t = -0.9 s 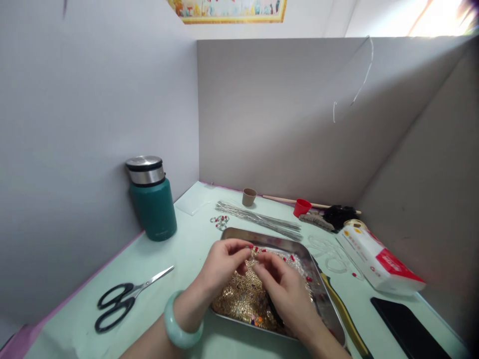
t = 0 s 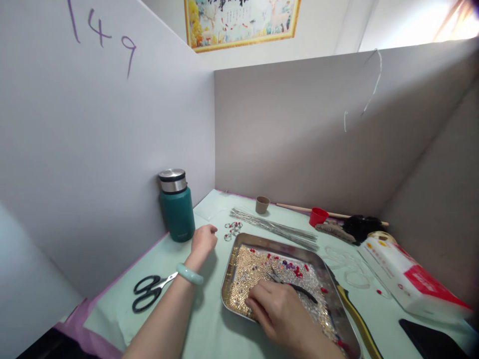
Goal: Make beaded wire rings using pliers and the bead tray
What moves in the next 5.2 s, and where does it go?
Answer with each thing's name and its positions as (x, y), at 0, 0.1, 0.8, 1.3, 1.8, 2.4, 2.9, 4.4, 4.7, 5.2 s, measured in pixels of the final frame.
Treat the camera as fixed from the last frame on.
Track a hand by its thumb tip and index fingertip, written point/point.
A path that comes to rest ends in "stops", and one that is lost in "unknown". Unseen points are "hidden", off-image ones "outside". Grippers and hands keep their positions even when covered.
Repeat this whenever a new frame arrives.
black-handled pliers: (293, 287) (293, 287) (293, 287) (293, 287) (293, 287) (293, 287) (293, 287) (293, 287) (293, 287) (279, 285)
beaded wire ring: (228, 237) (228, 237) (227, 240) (226, 240) (226, 240) (228, 245) (242, 243) (268, 257) (268, 257) (261, 249)
left hand: (219, 233)/(216, 228) (221, 233)/(219, 228) (224, 244)/(227, 236) (226, 232)/(223, 227) unknown
right hand: (252, 299)/(255, 311) (252, 300)/(255, 310) (252, 299)/(254, 310) (252, 299)/(253, 310) (251, 299)/(254, 311) (271, 274)/(270, 281) (285, 300)/(282, 287) (272, 261)/(269, 266) (276, 260)/(273, 262) (287, 300)/(285, 292)

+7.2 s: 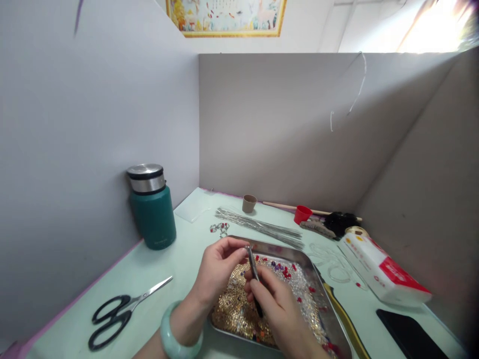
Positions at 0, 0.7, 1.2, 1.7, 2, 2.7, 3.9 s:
right hand: (252, 278)/(247, 283) (252, 279)/(250, 289) (254, 277)/(254, 290) (254, 278)/(252, 291) (255, 280)/(253, 290) (255, 277)/(247, 281) (256, 281)/(251, 286)

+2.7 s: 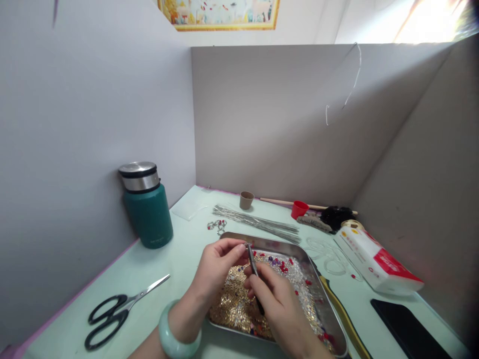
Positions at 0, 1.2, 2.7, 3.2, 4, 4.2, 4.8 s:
right hand: (251, 272)/(244, 276) (253, 276)/(248, 282) (251, 274)/(246, 284) (252, 274)/(250, 284) (253, 274)/(251, 289) (251, 275)/(252, 290) (251, 273)/(247, 290)

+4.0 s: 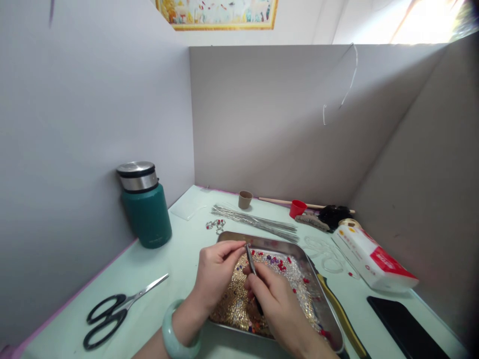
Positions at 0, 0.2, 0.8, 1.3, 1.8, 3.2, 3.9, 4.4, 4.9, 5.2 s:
right hand: (251, 272)/(250, 287) (250, 273)/(250, 288) (249, 272)/(246, 288) (249, 271)/(246, 287) (250, 271)/(245, 281) (252, 275)/(244, 269) (249, 273)/(244, 277) (252, 273)/(244, 269) (253, 274)/(245, 269) (251, 275)/(243, 264)

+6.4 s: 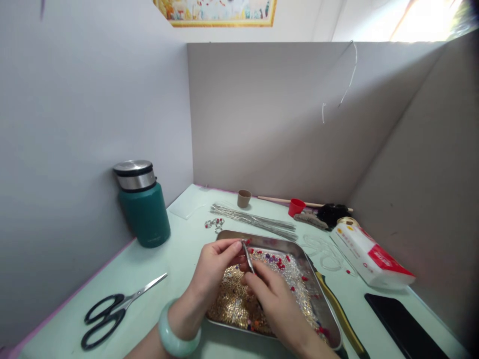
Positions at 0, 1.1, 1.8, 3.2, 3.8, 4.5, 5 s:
left hand: (243, 242)/(247, 244) (243, 246)/(239, 235) (240, 241)/(246, 234) (242, 243)/(244, 240) (242, 243)/(243, 241) (243, 243)/(245, 241) (243, 244)/(241, 244)
right hand: (247, 272)/(239, 274) (253, 264)/(245, 275) (252, 263)/(252, 285) (254, 264)/(245, 275) (253, 261)/(242, 272) (253, 261)/(242, 274) (250, 263)/(241, 276)

